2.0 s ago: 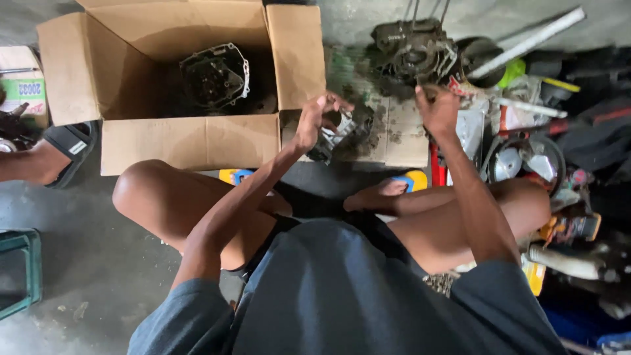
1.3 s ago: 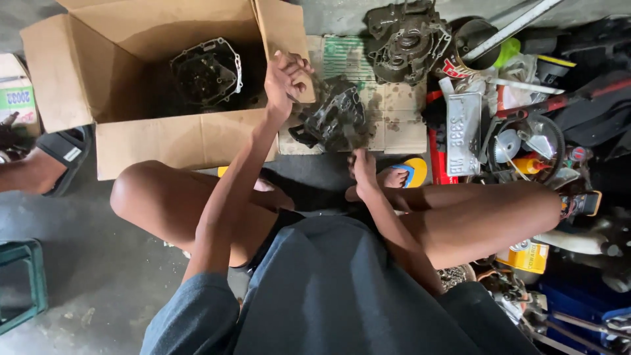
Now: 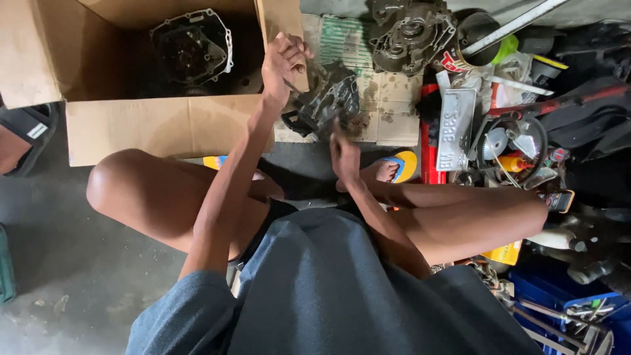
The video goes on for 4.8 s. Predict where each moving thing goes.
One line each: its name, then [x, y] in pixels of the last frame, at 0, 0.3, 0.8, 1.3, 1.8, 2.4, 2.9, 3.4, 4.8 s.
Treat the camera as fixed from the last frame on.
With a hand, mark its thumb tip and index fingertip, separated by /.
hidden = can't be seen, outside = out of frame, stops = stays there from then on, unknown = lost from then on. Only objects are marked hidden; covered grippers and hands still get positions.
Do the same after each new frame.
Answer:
small dirty cleaning brush: [338, 128] [350, 129] [353, 134] [363, 134] [359, 127] [350, 123] [348, 132] [353, 120] [353, 111]
right hand: [333, 138]/[335, 118] [346, 141]/[348, 123] [352, 145]/[348, 133] [362, 140]/[361, 139] [360, 134]/[363, 126] [349, 129]/[359, 133] [357, 140]/[364, 140] [369, 130]/[370, 131] [350, 114]/[353, 109]

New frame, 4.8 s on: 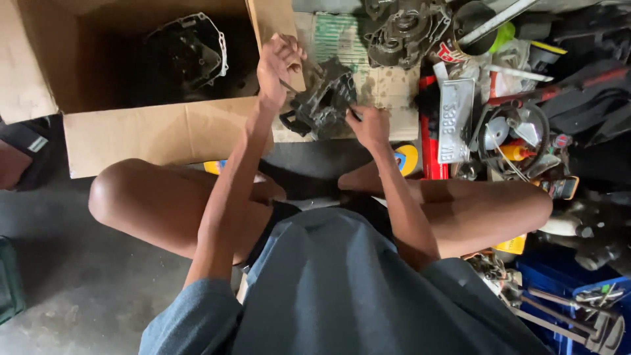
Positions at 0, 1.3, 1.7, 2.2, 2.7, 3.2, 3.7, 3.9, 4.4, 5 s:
greasy engine crankcase half with long studs: [322, 99] [324, 101] [324, 104] [324, 103] [318, 106] [319, 105] [315, 105] [310, 108] [316, 101] [320, 106]
small dirty cleaning brush: [352, 109] [356, 123] [350, 120] [359, 115] [345, 127] [337, 128] [332, 135] [332, 142] [337, 124] [360, 113]
left hand: [275, 38]/[290, 46] [274, 42]/[287, 48] [272, 37]/[290, 51] [273, 37]/[290, 50] [272, 38]/[291, 50] [274, 44]/[292, 48] [270, 45]/[288, 52] [265, 47]/[285, 54] [269, 39]/[287, 44] [275, 45]/[285, 51]
right hand: [349, 113]/[353, 107] [353, 132]/[352, 130] [348, 120]/[345, 122] [355, 113]/[354, 112] [341, 126]/[341, 125] [331, 135]/[331, 132] [325, 140]/[327, 127] [330, 149]/[330, 138] [331, 130]/[335, 112] [363, 124]/[367, 121]

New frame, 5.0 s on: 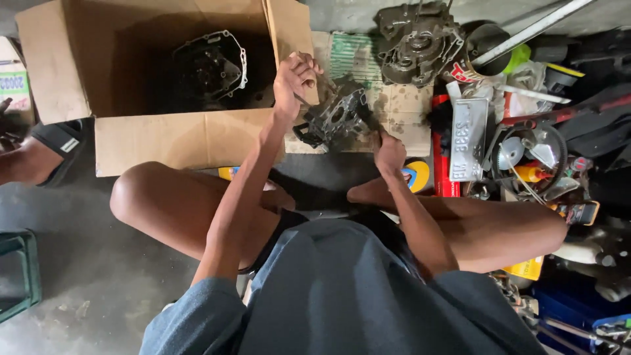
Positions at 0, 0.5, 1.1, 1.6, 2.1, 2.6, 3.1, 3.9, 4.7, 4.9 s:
greasy engine crankcase half with long studs: [333, 116] [333, 111] [338, 111] [346, 111] [337, 111] [321, 114] [320, 113] [334, 113] [345, 111] [339, 112]
small dirty cleaning brush: [374, 124] [347, 142] [374, 133] [348, 151] [425, 117] [361, 130] [353, 128] [351, 133] [350, 147] [372, 141]
left hand: [293, 58]/[302, 64] [289, 52]/[305, 59] [291, 58]/[307, 57] [294, 54]/[305, 59] [289, 57]/[305, 60] [285, 58]/[299, 64] [286, 56]/[306, 63] [281, 54]/[300, 57] [295, 54]/[311, 63] [291, 54]/[307, 62]
right hand: [376, 135]/[380, 132] [341, 147]/[344, 135] [369, 136]/[374, 127] [351, 160]/[349, 145] [424, 130]/[428, 122] [360, 133]/[357, 133] [351, 130]/[347, 130] [346, 141]/[344, 137] [350, 152]/[350, 145] [373, 150]/[376, 147]

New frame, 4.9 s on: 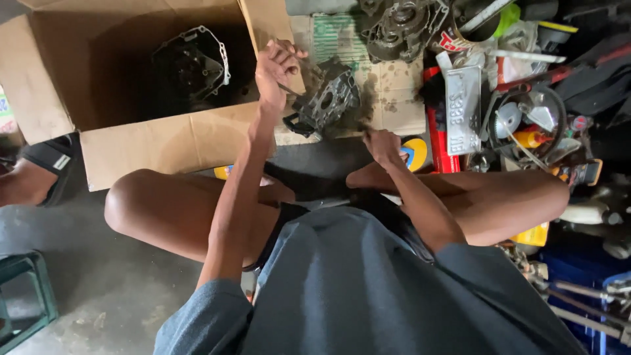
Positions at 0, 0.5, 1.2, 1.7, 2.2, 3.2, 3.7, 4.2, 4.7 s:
small dirty cleaning brush: [364, 127] [342, 139] [367, 140] [346, 128] [371, 112] [372, 126] [354, 132] [360, 129] [354, 135]
left hand: [270, 44]/[288, 51] [266, 44]/[280, 52] [264, 46]/[275, 50] [272, 47]/[286, 51] [277, 48]/[294, 51] [265, 52]/[282, 47] stops
right hand: [365, 136]/[368, 132] [344, 144]/[340, 133] [371, 149]/[371, 145] [340, 134]/[345, 145] [371, 121]/[374, 114] [374, 133]/[382, 134] [356, 143]/[360, 141] [359, 141]/[362, 139] [353, 140]/[357, 141]

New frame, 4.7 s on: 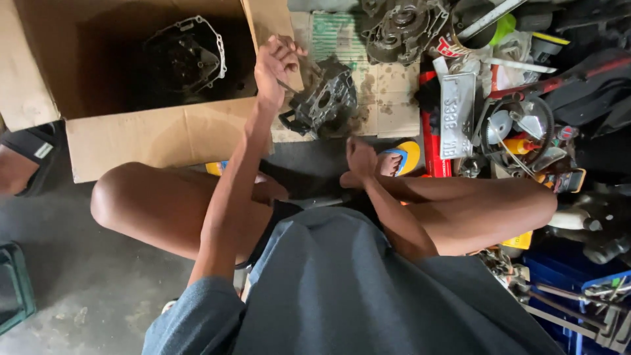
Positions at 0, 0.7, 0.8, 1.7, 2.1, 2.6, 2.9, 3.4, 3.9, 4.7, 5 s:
greasy engine crankcase half with long studs: [322, 98] [319, 96] [318, 98] [313, 96] [312, 96] [317, 97] [319, 96] [321, 96] [317, 97] [308, 94] [312, 96]
small dirty cleaning brush: [350, 135] [337, 125] [337, 140] [354, 111] [353, 122] [352, 126] [334, 130] [342, 133] [347, 135] [342, 130] [333, 136]
right hand: [349, 140]/[353, 141] [337, 133]/[339, 131] [340, 142]/[343, 143] [349, 117]/[347, 124] [351, 126]/[352, 132] [347, 132]/[343, 131] [330, 133]/[333, 139] [340, 136]/[341, 130] [347, 138]/[351, 138] [343, 141]/[347, 141] [332, 138]/[336, 141]

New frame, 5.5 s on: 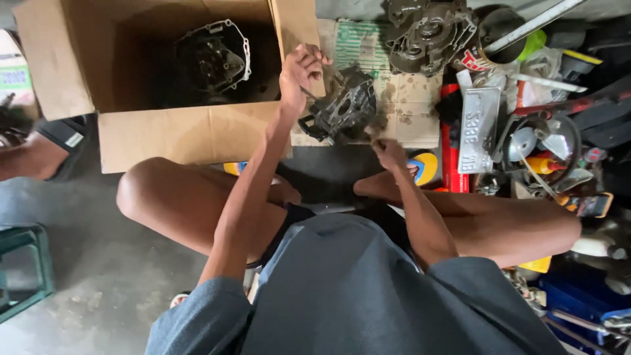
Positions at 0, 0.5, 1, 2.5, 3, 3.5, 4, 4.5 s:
small dirty cleaning brush: [376, 138] [357, 142] [387, 122] [348, 147] [375, 128] [376, 119] [374, 120] [364, 122]
right hand: [373, 146]/[375, 146] [357, 148]/[363, 154] [390, 126]/[386, 131] [362, 156]/[370, 163] [382, 141]/[385, 145] [380, 130]/[389, 138] [378, 127]/[383, 133] [369, 134]/[374, 137]

